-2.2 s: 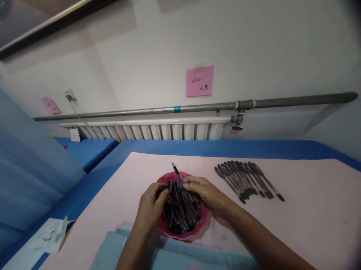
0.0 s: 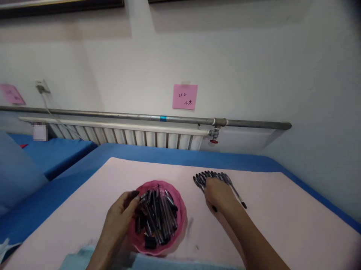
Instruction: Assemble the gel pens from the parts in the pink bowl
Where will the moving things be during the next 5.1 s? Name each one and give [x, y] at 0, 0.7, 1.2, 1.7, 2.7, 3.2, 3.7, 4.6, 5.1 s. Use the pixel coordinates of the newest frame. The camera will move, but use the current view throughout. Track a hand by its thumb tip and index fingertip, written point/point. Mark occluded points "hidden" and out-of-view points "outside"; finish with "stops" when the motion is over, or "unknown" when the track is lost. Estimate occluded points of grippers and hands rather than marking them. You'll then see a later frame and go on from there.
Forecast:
thin pen refill: hidden hidden hidden hidden [134, 191] [134, 192] [161, 195] [168, 188] [168, 187]
left hand: [142, 195]/[142, 193] [151, 206]/[152, 208] [153, 211]/[152, 208] [149, 206]/[151, 207] [138, 191]/[133, 191] [139, 190]/[136, 191] [140, 192]/[142, 191] [132, 207]/[134, 204] [134, 204]/[136, 202]
right hand: [205, 187]/[202, 187] [168, 210]/[164, 208] [167, 214]/[160, 207] [166, 210]/[157, 200] [158, 212]/[148, 208] [157, 213]/[148, 211] [160, 199]/[157, 192] [166, 189]/[164, 186] [166, 190]/[164, 186]

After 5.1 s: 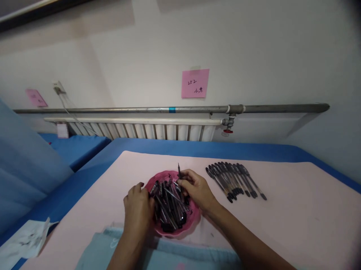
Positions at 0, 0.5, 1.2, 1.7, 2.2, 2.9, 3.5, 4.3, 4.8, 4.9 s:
clear gel pen barrel with black grip: [152, 194] [153, 188] [155, 189] [158, 189] [162, 192] [158, 192] [157, 191] [153, 190] [157, 185] [155, 184]
thin pen refill: [180, 178] [162, 197] [163, 197] [164, 194] hidden hidden hidden hidden hidden hidden
left hand: [149, 194]/[150, 192] [149, 182]/[146, 178] [156, 184]/[153, 184] [161, 186]/[158, 186] [168, 189]/[166, 187] [150, 182]/[149, 182] [151, 184]/[151, 183] [148, 182]/[149, 184] [153, 185]/[151, 180] [153, 184]/[150, 180]
right hand: [179, 180]/[176, 177] [165, 208]/[157, 204] [166, 204]/[164, 197] [167, 202]/[168, 195] [168, 198]/[173, 192] [192, 193]/[187, 193] [189, 195]/[183, 196] [186, 189]/[183, 188] [171, 189]/[172, 187] [171, 188]/[172, 185]

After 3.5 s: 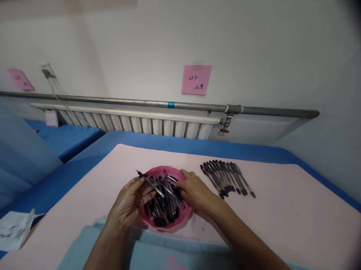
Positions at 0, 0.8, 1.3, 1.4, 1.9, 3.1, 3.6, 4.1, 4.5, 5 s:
clear gel pen barrel with black grip: [152, 185] [148, 184] [152, 179] [150, 178] [147, 177] [149, 179] [153, 182] [163, 173] [160, 174] [160, 175]
left hand: [146, 179]/[146, 177] [143, 177]/[144, 178] [148, 179]/[146, 174] [147, 179]/[145, 174] [145, 177]/[143, 174] [149, 178]/[146, 176] [156, 180]/[155, 178] [141, 193]/[147, 190] [145, 194]/[151, 189] [144, 194]/[148, 190]
right hand: [183, 191]/[177, 191] [181, 184]/[178, 184] [166, 184]/[167, 182] [166, 183]/[168, 180] [166, 182]/[168, 180] [165, 187]/[164, 191] [162, 193]/[160, 192] [167, 182]/[165, 183] [166, 183]/[165, 185] [167, 184]/[165, 187]

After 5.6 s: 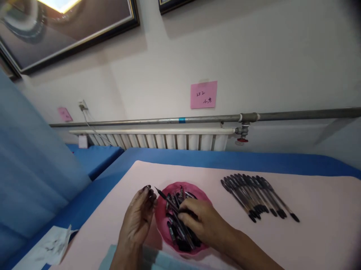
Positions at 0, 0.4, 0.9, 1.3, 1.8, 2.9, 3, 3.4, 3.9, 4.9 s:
clear gel pen barrel with black grip: [171, 205] [170, 207] [168, 210] [168, 209] [166, 212] [167, 209] [167, 210] [169, 210] [156, 193] [155, 195]
left hand: [150, 190]/[149, 188] [153, 192]/[152, 188] [159, 191]/[157, 190] [158, 189]/[157, 192] [159, 188]/[159, 192] [159, 189]/[159, 191] stops
right hand: [182, 213]/[181, 217] [179, 217]/[179, 222] [174, 220]/[174, 226] [175, 218]/[175, 225] [172, 222]/[174, 229] [175, 218]/[175, 225] [174, 219]/[175, 225] [176, 217]/[177, 221] [201, 186]/[198, 190] [194, 220]/[188, 221]

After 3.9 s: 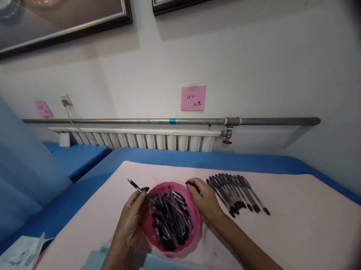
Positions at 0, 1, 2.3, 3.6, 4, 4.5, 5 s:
clear gel pen barrel with black grip: [143, 193] [141, 195] [141, 194] [137, 198] [132, 197] [133, 196] [128, 206]
left hand: [147, 192]/[148, 189] [146, 191]/[147, 191] [147, 191]/[147, 191] [141, 191]/[142, 189] [136, 189]/[137, 189] [138, 189]/[139, 191] [133, 204]/[138, 200]
right hand: [187, 185]/[184, 189] [179, 218]/[174, 219] [176, 217]/[171, 219] [186, 194]/[179, 197] [180, 204]/[172, 205] [165, 205]/[156, 204] [171, 209]/[164, 210]

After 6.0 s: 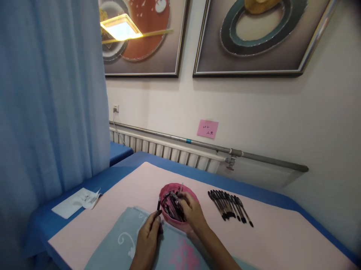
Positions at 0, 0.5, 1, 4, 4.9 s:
clear gel pen barrel with black grip: [159, 210] [171, 221] [174, 225] hidden hidden
left hand: [160, 216]/[162, 212] [169, 229]/[173, 222] [171, 232]/[175, 226] [138, 244]/[142, 239] [138, 247]/[142, 241]
right hand: [181, 198]/[175, 195] [191, 199]/[185, 201] [189, 207]/[184, 213] outside outside

